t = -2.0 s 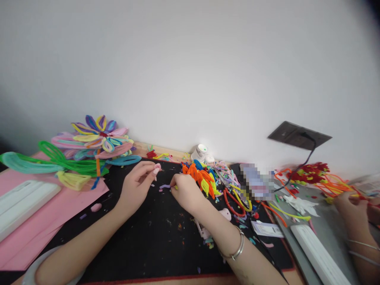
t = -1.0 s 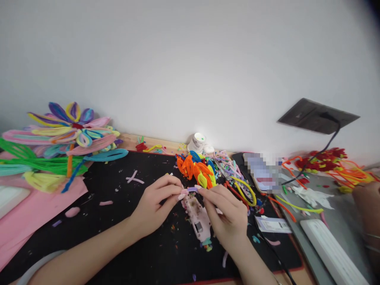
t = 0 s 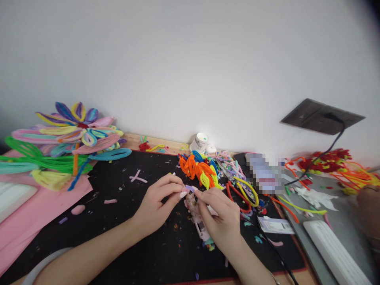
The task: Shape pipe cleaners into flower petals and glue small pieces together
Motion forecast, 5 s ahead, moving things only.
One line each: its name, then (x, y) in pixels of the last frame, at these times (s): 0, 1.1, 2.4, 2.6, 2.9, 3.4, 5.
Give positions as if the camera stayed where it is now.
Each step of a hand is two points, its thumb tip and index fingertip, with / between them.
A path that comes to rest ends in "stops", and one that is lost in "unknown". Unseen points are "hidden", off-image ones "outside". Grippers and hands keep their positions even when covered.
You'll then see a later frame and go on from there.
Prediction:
short purple pipe cleaner piece: (189, 188) (191, 185) (192, 184) (195, 184) (190, 187) (190, 189) (183, 178)
pink hot glue gun: (199, 219) (199, 219) (199, 219) (199, 219) (199, 219) (199, 219) (215, 195)
small pink pipe cleaner petal: (184, 190) (186, 188) (186, 187) (189, 185) (184, 189) (184, 191) (177, 183)
left hand: (182, 190)/(189, 195) (183, 190)/(189, 196) (184, 191)/(189, 195) (180, 186)/(185, 189) (181, 191)/(184, 185) (181, 191)/(186, 190) (178, 183)/(174, 180)
right hand: (200, 196)/(190, 197) (203, 194)/(189, 189) (205, 192)/(192, 189) (205, 191)/(194, 188) (202, 193)/(190, 190) (199, 195)/(188, 190) (207, 202)/(208, 210)

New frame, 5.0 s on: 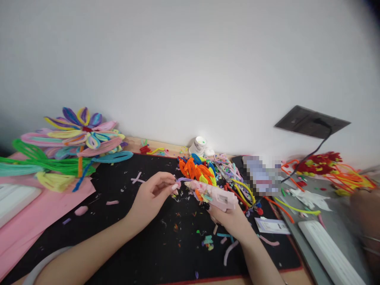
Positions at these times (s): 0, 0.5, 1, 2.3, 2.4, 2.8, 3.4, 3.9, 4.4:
short purple pipe cleaner piece: (183, 180) (183, 181) (184, 181) (183, 178) (183, 177) (177, 169) (191, 194) (188, 193) (186, 193)
pink hot glue gun: (214, 196) (213, 196) (213, 196) (219, 195) (218, 196) (197, 212) (195, 218) stops
small pink pipe cleaner petal: (178, 184) (179, 186) (179, 186) (177, 183) (175, 182) (170, 174) hidden hidden hidden
left hand: (179, 184)/(175, 182) (178, 187)/(176, 184) (179, 187)/(176, 184) (177, 183)/(174, 182) (176, 181)/(173, 180) (172, 173)/(166, 172) (186, 197)/(183, 195) (185, 195)/(183, 193) (186, 194)/(181, 191)

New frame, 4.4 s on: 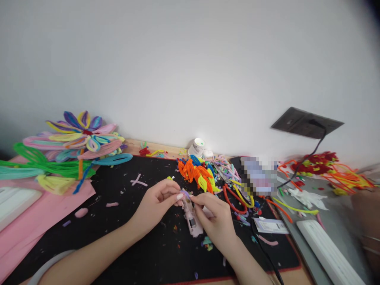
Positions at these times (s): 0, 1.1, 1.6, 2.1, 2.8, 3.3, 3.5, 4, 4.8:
left hand: (185, 195)/(180, 191) (184, 195)/(178, 195) (184, 195)/(177, 196) (184, 195)/(179, 192) (184, 194)/(179, 191) (186, 194)/(177, 195) (186, 194)/(177, 196) (185, 194)/(178, 197) (181, 194)/(177, 199)

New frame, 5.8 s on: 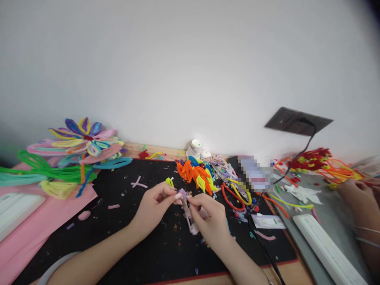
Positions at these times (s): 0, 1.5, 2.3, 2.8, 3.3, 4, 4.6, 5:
short purple pipe cleaner piece: (183, 192) (189, 193) (186, 190) (179, 181) (175, 177) (177, 182) stops
pink hot glue gun: (191, 216) (191, 216) (191, 216) (195, 213) (199, 205) (205, 192) stops
left hand: (179, 193)/(176, 199) (186, 200)/(179, 193) (184, 197)/(179, 191) (179, 186)/(172, 182) (177, 183)/(169, 179) (180, 186)/(173, 183) stops
right hand: (192, 202)/(185, 207) (202, 196)/(192, 197) (204, 197)/(197, 185) (214, 223)/(197, 204) unknown

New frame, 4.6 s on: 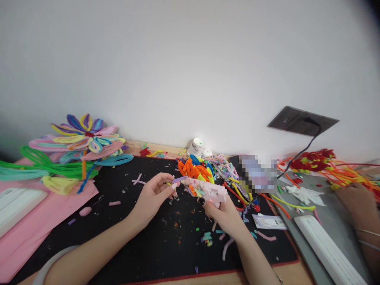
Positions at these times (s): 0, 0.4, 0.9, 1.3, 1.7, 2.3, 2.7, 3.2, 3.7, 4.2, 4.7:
short purple pipe cleaner piece: (179, 180) (179, 180) (179, 180) (179, 179) (179, 180) (178, 179) (178, 178) (175, 175) (185, 187) (189, 196) (188, 195)
pink hot glue gun: (207, 191) (207, 191) (207, 191) (207, 190) (207, 191) (207, 191) (207, 192) (197, 203) (193, 212) stops
left hand: (181, 184)/(174, 182) (181, 183)/(174, 180) (180, 183)/(174, 180) (181, 183)/(174, 181) (181, 183)/(174, 181) (180, 182)/(173, 180) (179, 182)/(173, 180) (176, 180)/(170, 177) (185, 193)/(180, 188) (189, 202)/(185, 196) (189, 200)/(184, 195)
right hand: (203, 204)/(202, 202) (204, 205)/(204, 204) (204, 204)/(205, 205) (203, 205)/(207, 206) (204, 205)/(208, 205) (203, 205)/(208, 207) (205, 206)/(206, 207) (205, 209)/(200, 204) (205, 197)/(199, 187) (201, 195)/(194, 199) (201, 195)/(195, 200)

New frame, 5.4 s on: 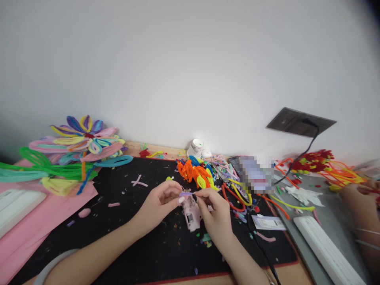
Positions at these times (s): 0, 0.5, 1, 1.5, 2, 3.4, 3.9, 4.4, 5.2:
short purple pipe cleaner piece: (186, 194) (186, 197) (186, 195) (185, 191) (189, 190) (191, 193) (188, 205) (190, 205) (191, 202)
left hand: (187, 199)/(182, 193) (187, 201)/(183, 196) (186, 198)/(182, 197) (185, 196)/(180, 195) (183, 195)/(182, 190) (176, 179)/(170, 192) (188, 197)/(184, 211) (190, 201)/(182, 210) (185, 203)/(182, 209)

